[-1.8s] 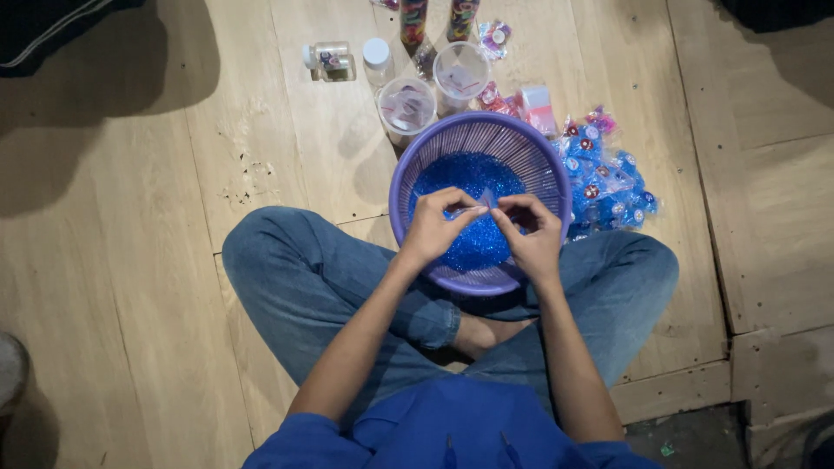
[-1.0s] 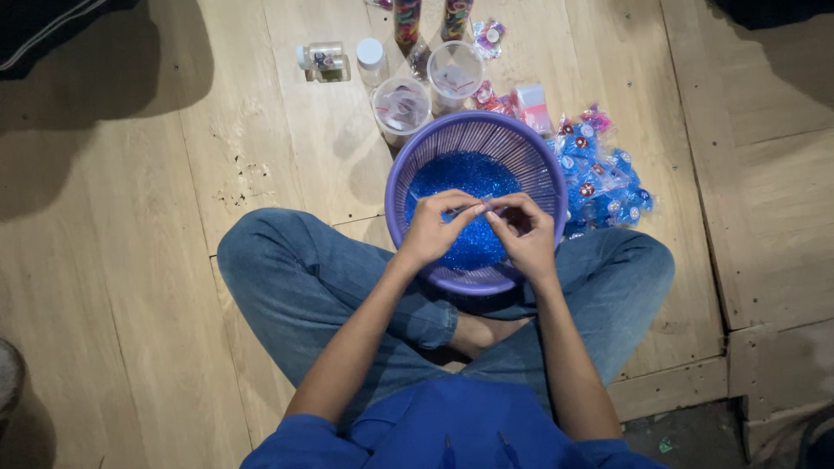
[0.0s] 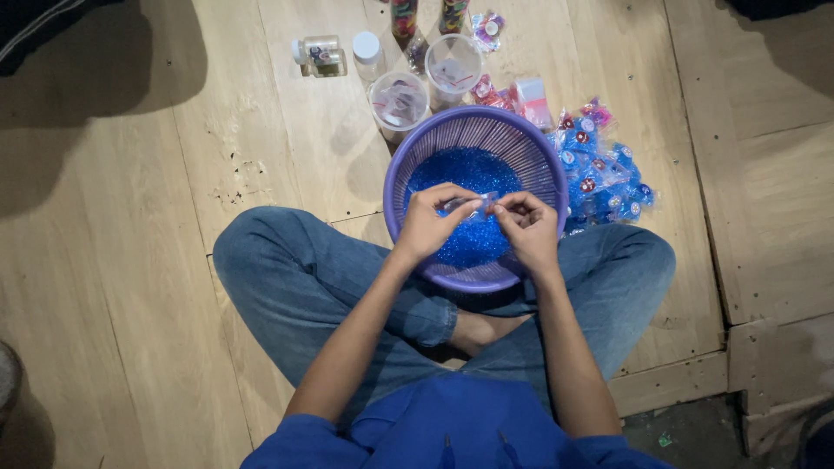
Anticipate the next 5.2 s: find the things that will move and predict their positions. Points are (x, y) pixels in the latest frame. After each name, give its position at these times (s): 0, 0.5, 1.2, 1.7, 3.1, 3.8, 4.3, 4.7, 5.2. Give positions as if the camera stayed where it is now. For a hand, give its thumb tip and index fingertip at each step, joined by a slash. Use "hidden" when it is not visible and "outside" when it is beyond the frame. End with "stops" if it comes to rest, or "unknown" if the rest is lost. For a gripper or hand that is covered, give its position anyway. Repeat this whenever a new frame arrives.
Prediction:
small clear zip bag with round sticker: (474, 205) (477, 201) (469, 222) (484, 212) (472, 218) (467, 229) (460, 206) (430, 186) (425, 182)
clear plastic spoon: hidden hidden hidden hidden hidden hidden (486, 210) (474, 208) (477, 169)
left hand: (479, 206)/(481, 199) (492, 224)/(485, 174) (491, 236)/(498, 202) (486, 226)/(497, 195) (479, 226)/(485, 206) (479, 224)/(490, 218) (466, 202)/(476, 187) (418, 157)/(456, 158) (420, 157)/(451, 151)
right hand: (496, 207)/(498, 201) (502, 201)/(506, 197) (492, 217)/(492, 209) (496, 211)/(499, 214) (485, 225)/(468, 217) (472, 233)/(464, 225) (485, 206)/(476, 191) (486, 212)/(488, 203) (485, 177)/(482, 170)

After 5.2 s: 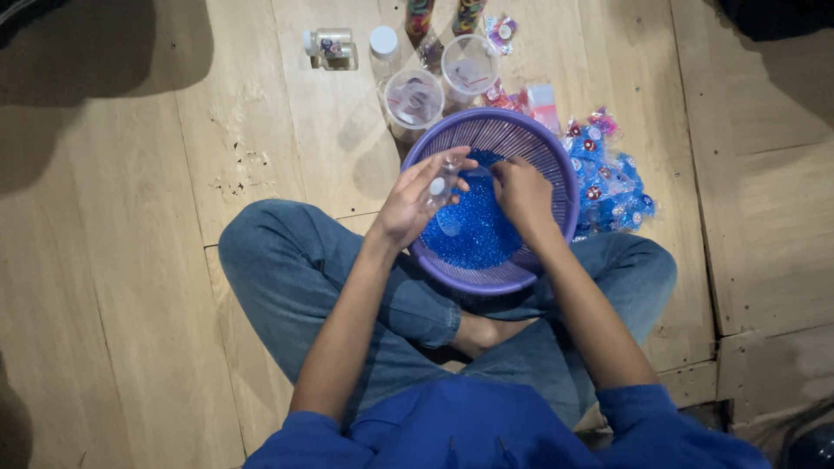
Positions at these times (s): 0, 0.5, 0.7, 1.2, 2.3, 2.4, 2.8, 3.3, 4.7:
small clear zip bag with round sticker: (440, 181) (442, 184) (451, 180) (466, 183) (469, 187) (464, 187) (455, 182) (445, 173) (462, 176)
clear plastic spoon: (487, 171) (477, 193) (480, 193) (520, 192) (537, 169) (545, 163) (511, 192) (494, 196) (510, 198)
left hand: (438, 155)/(467, 151) (438, 155)/(473, 153) (470, 187)/(472, 149) (487, 201)/(484, 161) (484, 182)/(496, 164) (458, 161)/(490, 159) (441, 157)/(477, 148) (430, 149)/(466, 141) (484, 190)/(478, 153)
right hand: (495, 179)/(492, 172) (489, 193)/(485, 190) (495, 189)/(489, 187) (541, 194)/(530, 193) (566, 179)/(555, 166) (568, 174)/(559, 164) (528, 202)/(519, 188) (511, 205)/(502, 195) (533, 200)/(519, 195)

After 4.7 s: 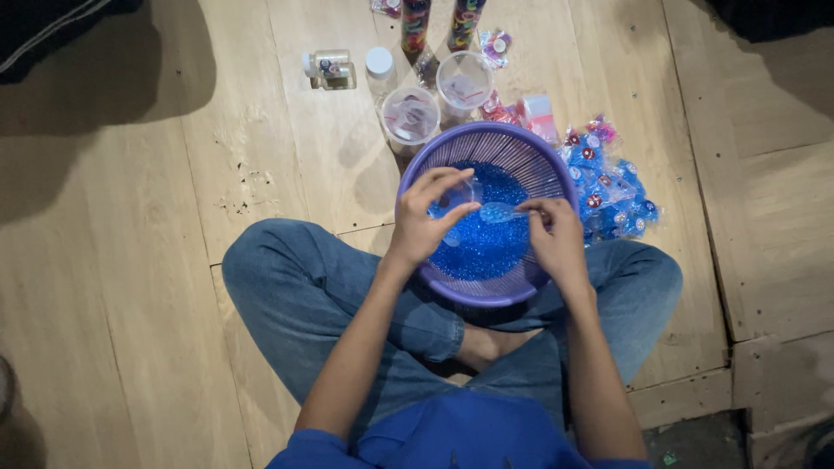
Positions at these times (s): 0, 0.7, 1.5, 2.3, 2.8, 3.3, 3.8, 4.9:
small clear zip bag with round sticker: (457, 194) (468, 206) (454, 197) (440, 177) (452, 192) (469, 206) (464, 207) (445, 191)
clear plastic spoon: (508, 212) (514, 203) (526, 178) (471, 214) (497, 206) (516, 199) (506, 196) (497, 226)
left hand: (479, 206)/(473, 171) (491, 220)/(488, 185) (441, 181)/(469, 165) (448, 186)/(443, 150) (471, 200)/(465, 171) (483, 219)/(482, 185) (485, 219)/(482, 181) (452, 183)/(464, 172)
right hand: (531, 214)/(517, 209) (542, 205)/(527, 200) (555, 190)/(542, 174) (490, 212)/(482, 211) (522, 206)/(506, 202) (548, 200)/(533, 194) (536, 198)/(522, 192) (514, 226)/(505, 221)

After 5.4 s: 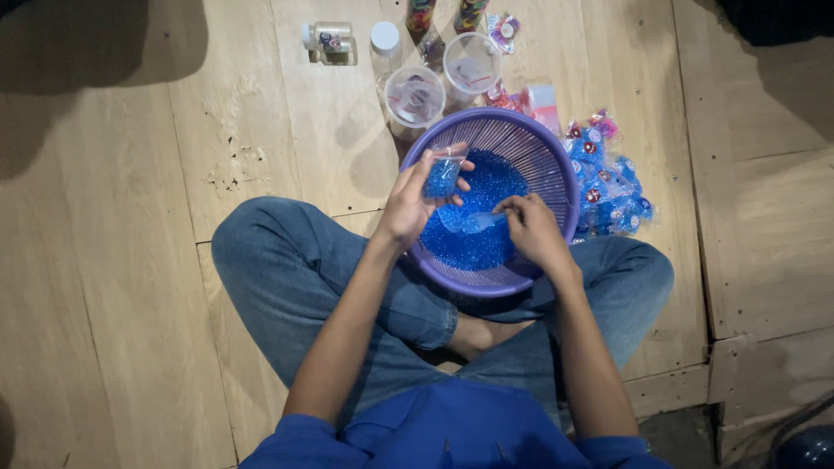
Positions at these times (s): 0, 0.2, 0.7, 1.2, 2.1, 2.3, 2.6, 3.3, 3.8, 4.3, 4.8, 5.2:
small clear zip bag with round sticker: (443, 173) (449, 176) (471, 185) (459, 189) (467, 189) (471, 189) (477, 199) (484, 200) (485, 203) (605, 158) (622, 173) (623, 171)
clear plastic spoon: (490, 219) (495, 213) (531, 176) (507, 178) (534, 175) (515, 207) hidden hidden hidden (517, 206) stops
left hand: (427, 151)/(461, 146) (441, 158)/(465, 147) (484, 198)/(484, 166) (484, 203)/(472, 154) (472, 176)/(480, 166) (481, 179)/(485, 171) (482, 188)/(485, 182) (480, 186)/(482, 182) (482, 189)/(483, 187) (480, 181)/(490, 171) (488, 188)/(494, 187) (489, 196)/(492, 194)
right hand: (507, 212)/(497, 211) (516, 205)/(505, 201) (564, 176)/(546, 168) (539, 185)/(522, 172) (560, 188)/(549, 172) (530, 200)/(524, 188) (488, 195)/(491, 191) (498, 193)/(500, 191) (497, 199)/(498, 193) (621, 156)/(623, 156) (613, 171)/(621, 168) (544, 154)/(552, 165)

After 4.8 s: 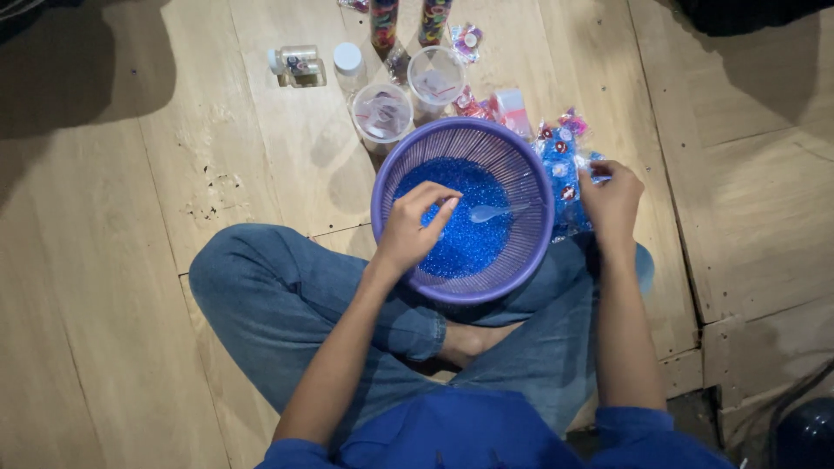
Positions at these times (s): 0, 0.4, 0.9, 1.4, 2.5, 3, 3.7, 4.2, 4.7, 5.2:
small clear zip bag with round sticker: hidden hidden hidden (442, 88) (460, 226) (463, 231) (458, 234) (458, 216) (466, 202) (464, 207)
left hand: (456, 199)/(462, 197) (458, 207)/(462, 204) (456, 208)/(463, 198) (434, 183)/(441, 174) (460, 218)/(462, 204) (460, 213)/(463, 206) (460, 208)/(464, 206) (457, 197)/(460, 197) (457, 213)/(440, 177) (445, 202)/(440, 177)
right hand: (583, 169)/(590, 166) (509, 160)/(519, 170) (433, 92)/(440, 87) (457, 79)/(449, 82) (470, 210)/(472, 208) (482, 206)/(481, 201) (475, 211)/(475, 217) (462, 218)/(468, 212) (482, 216)/(487, 193) (480, 210)/(488, 192)

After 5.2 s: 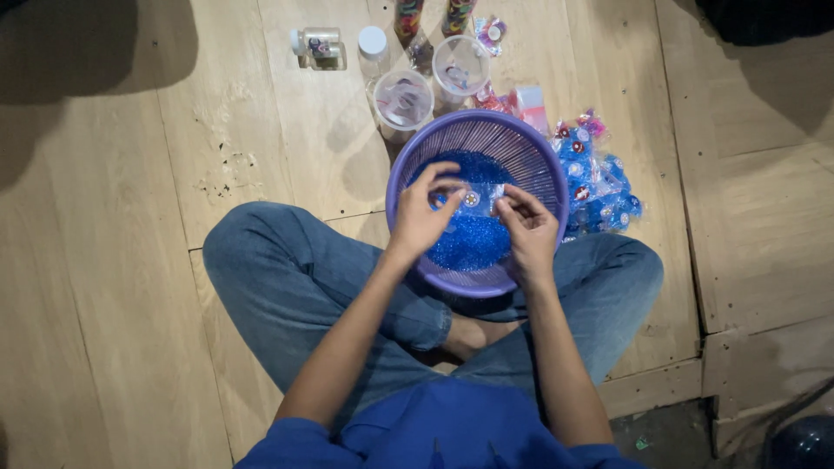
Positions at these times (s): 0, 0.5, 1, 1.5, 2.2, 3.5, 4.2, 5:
clear plastic spoon: hidden hidden hidden hidden hidden (498, 208) (489, 205) (481, 206)
small clear zip bag with round sticker: (482, 199) (484, 189) (489, 195) (487, 201) (485, 207) (441, 156) stops
left hand: (464, 193)/(460, 167) (482, 206)/(479, 183) (474, 202)/(480, 201) (479, 220)/(489, 184) (476, 225)/(487, 189) (435, 127)/(474, 136) (428, 125)/(470, 127) (440, 129)/(472, 128)
right hand: (498, 203)/(507, 185) (488, 206)/(501, 198) (474, 212)/(485, 206) (492, 208)/(499, 208) (485, 206)/(484, 206) (523, 210)/(518, 213) (509, 209)/(502, 206) (497, 202)/(492, 202)

